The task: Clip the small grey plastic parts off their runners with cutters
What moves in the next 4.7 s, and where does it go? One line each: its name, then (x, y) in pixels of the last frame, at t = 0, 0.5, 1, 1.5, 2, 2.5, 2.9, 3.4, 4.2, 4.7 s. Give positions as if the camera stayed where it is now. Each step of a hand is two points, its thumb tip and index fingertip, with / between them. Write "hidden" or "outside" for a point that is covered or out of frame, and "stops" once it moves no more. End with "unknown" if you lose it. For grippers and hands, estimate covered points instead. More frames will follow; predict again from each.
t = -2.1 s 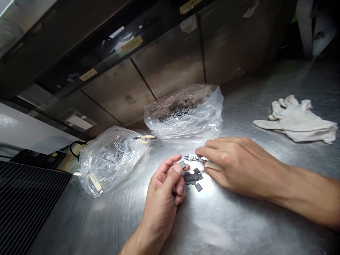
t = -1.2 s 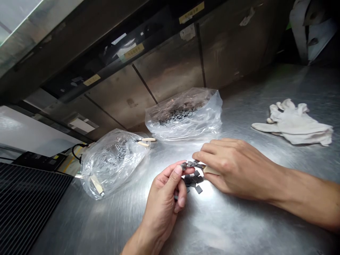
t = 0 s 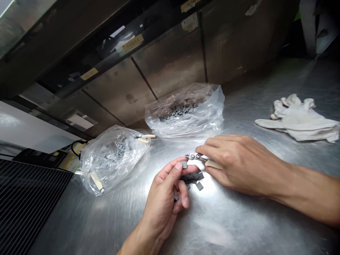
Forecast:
small cutters with cream handles: (202, 159) (202, 160) (202, 159) (200, 164) stops
right hand: (206, 161)/(209, 162) (207, 161)/(208, 163) (207, 160)/(208, 161) (206, 164)/(205, 167) (205, 165)/(205, 168) (206, 167)/(207, 170) (205, 168)/(206, 170) (207, 168)/(207, 172) stops

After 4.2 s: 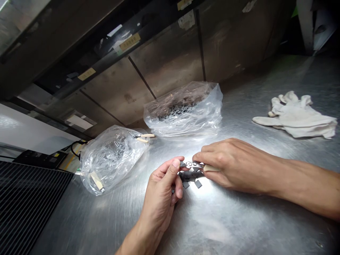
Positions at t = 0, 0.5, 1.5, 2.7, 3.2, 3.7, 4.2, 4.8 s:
small cutters with cream handles: (199, 165) (199, 165) (199, 165) (199, 162) (199, 164) (200, 162) (203, 156) (202, 157)
small grey ribbed plastic part: (182, 164) (182, 164) (175, 162) (189, 166) stops
few small grey plastic parts: (173, 190) (173, 189) (169, 187) (179, 191) (178, 188) (178, 188) (180, 190) (178, 188)
left hand: (179, 157)/(185, 160) (180, 158)/(185, 160) (173, 158)/(176, 156) (187, 161)/(191, 170) (188, 165)/(187, 164) (186, 165)/(187, 164) (188, 163)/(188, 169) (189, 164)/(188, 167)
right hand: (204, 167)/(204, 170) (203, 168)/(204, 171) (205, 172)/(199, 172) (195, 170)/(188, 164) (198, 172)/(187, 166) (193, 171)/(183, 164) (192, 166)/(185, 162) (194, 168)/(186, 162)

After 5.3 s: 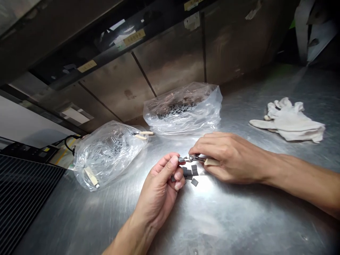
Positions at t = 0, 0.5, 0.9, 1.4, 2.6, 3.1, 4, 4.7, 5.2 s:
left hand: (178, 157)/(178, 158) (179, 158)/(181, 158) (180, 158)/(182, 158) (181, 158)/(183, 159) (180, 158)/(181, 158) (179, 155)/(180, 164) (182, 158)/(185, 159) stops
right hand: (205, 160)/(192, 160) (202, 163)/(192, 162) (202, 164)/(191, 162) (202, 164)/(196, 165) (204, 162)/(201, 168) (202, 164)/(199, 166) (201, 161)/(200, 161) stops

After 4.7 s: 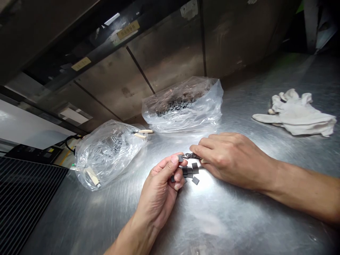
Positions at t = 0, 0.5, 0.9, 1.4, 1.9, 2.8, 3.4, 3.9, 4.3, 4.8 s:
right hand: (203, 155)/(201, 159) (200, 156)/(200, 158) (204, 154)/(199, 158) (200, 154)/(193, 152) (200, 159)/(199, 160) (200, 160)/(200, 163) (202, 157)/(201, 160) (201, 160)/(201, 162) stops

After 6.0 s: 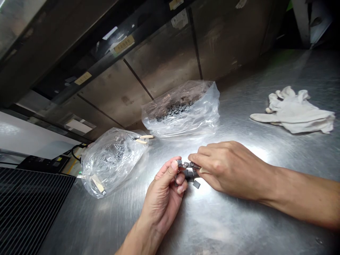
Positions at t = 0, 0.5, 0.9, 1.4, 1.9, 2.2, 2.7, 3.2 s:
small cutters with cream handles: (194, 166) (197, 154) (197, 158) (198, 154) (197, 168) (198, 168) (200, 157) (199, 167)
small grey ribbed plastic part: (180, 163) (178, 162) (178, 162) (179, 162) (171, 162) (175, 161) (189, 165) (190, 176)
few small grey plastic parts: (175, 183) (175, 182) (175, 182) (175, 183) (171, 177) (174, 177) (179, 187) (181, 199)
left hand: (180, 162)/(180, 160) (178, 160)/(180, 159) (177, 161)/(180, 159) (176, 161)/(179, 159) (170, 161)/(173, 160) (174, 160)/(175, 158) (181, 163)/(189, 166) (188, 172)/(197, 181)
right hand: (201, 166)/(201, 169) (202, 157)/(203, 161) (200, 159)/(201, 161) (201, 157)/(198, 158) (205, 174)/(193, 174) (204, 174)/(195, 174) (189, 173)/(189, 166) (183, 190)/(190, 177)

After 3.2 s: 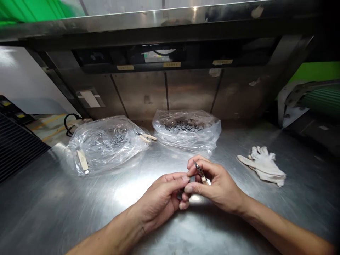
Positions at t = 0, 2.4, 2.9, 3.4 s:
small cutters with cream handles: (201, 174) outside outside outside
right hand: (185, 188)/(190, 181) outside/(221, 253) outside outside

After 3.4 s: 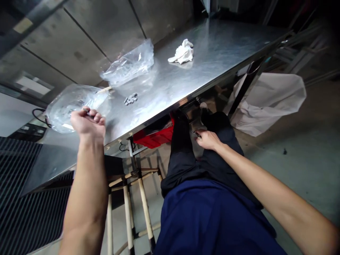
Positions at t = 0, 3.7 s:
small cutters with cream handles: (198, 135) (215, 127)
right hand: (194, 138)/(195, 134) (207, 128)/(213, 127)

